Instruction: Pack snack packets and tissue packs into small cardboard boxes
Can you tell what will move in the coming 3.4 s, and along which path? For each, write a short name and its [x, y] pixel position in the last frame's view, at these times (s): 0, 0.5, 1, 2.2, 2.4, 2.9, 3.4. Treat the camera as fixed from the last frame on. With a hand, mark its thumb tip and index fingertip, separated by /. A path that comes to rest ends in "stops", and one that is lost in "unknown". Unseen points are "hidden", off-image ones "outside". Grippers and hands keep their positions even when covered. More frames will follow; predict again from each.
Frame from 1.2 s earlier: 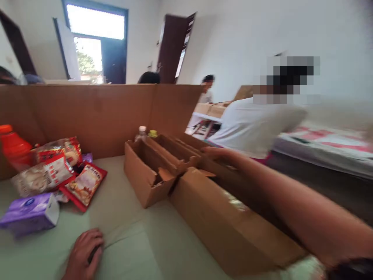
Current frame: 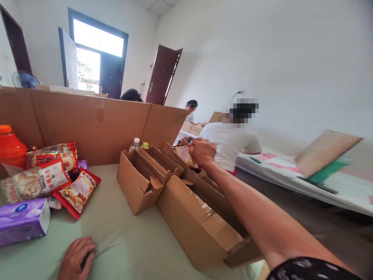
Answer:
red-edged snack packet: [186, 152] [155, 149] [7, 207] [11, 198] stops
cardboard box with notched flaps: [198, 226] [198, 226] hidden outside hidden outside outside
left hand: [93, 252]/[96, 250] [99, 257]/[97, 258] [103, 261]/[100, 256] outside outside unknown
right hand: [186, 148]/[191, 145] [168, 131]/[164, 133] [52, 174]/[51, 175] outside unknown

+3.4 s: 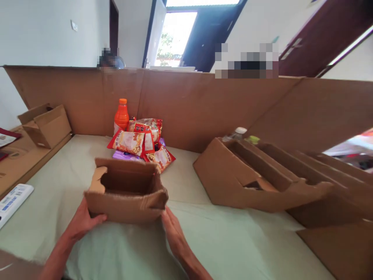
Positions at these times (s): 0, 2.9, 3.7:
red-edged snack packet: [127, 142] [114, 239] [129, 185]
cardboard box with notched flaps: [126, 193] [114, 188] [128, 208]
left hand: [105, 215]/[99, 192] [79, 216]/[100, 211] [99, 203]/[106, 199]
right hand: [162, 209]/[151, 198] [149, 222]/[138, 226] [143, 182]/[146, 186]

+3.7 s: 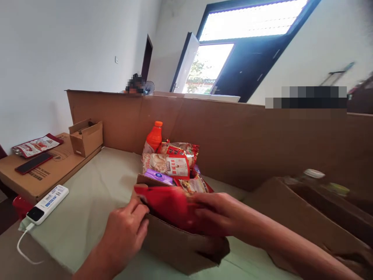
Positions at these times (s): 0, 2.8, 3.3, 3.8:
red-edged snack packet: [172, 207] [167, 216] stops
cardboard box with notched flaps: [178, 233] [90, 132] stops
small cardboard box: [86, 137] [87, 136] [110, 158] [129, 151]
left hand: [140, 218]/[148, 215] [90, 131]/[87, 129] [91, 167]/[91, 169] [113, 154]/[108, 145]

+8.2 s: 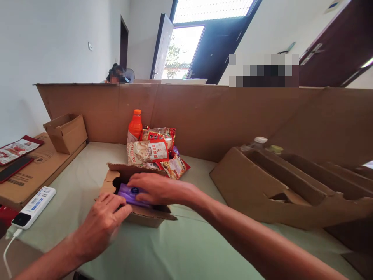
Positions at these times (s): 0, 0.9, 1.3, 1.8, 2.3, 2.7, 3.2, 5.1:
small cardboard box: [137, 198] [135, 197] [136, 201] [105, 180] [38, 163] [50, 153] stops
left hand: [119, 208]/[131, 210] [113, 187]/[116, 175] [113, 212]/[119, 182] [84, 199]/[84, 179] [29, 167]/[21, 160] [47, 170]/[25, 157] [148, 217]/[147, 201] unknown
right hand: [141, 192]/[131, 185] [150, 206]/[146, 188] [156, 206]/[145, 192] [144, 186]/[137, 175] [134, 202]/[132, 204] [133, 201]/[129, 202] [216, 184]/[213, 173] [202, 191]/[195, 189]

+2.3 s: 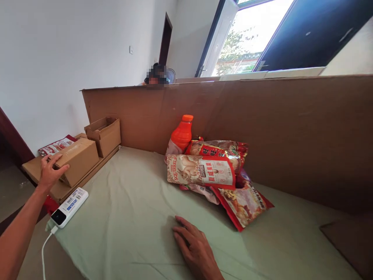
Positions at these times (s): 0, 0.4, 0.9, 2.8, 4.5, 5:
small cardboard box: [76, 160] [94, 154] stops
cardboard box with a torn flap: [353, 249] [353, 249] [353, 249] hidden [203, 233] [203, 233]
left hand: [68, 164]/[63, 156] [83, 172]/[67, 155] [196, 260]/[194, 234] unknown
right hand: [176, 231]/[171, 231] [175, 230]/[168, 228] outside/[371, 242] [331, 267]/[304, 254] unknown

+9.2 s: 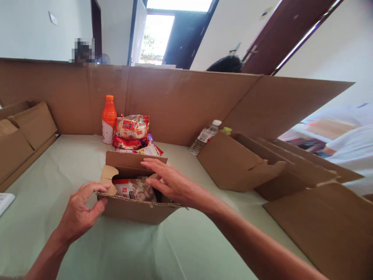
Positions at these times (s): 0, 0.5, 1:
left hand: [103, 195]/[107, 192] [107, 187]/[113, 175] [111, 236]/[115, 202]
right hand: [149, 180]/[139, 165] [158, 190]/[146, 184] [150, 186]/[140, 184]

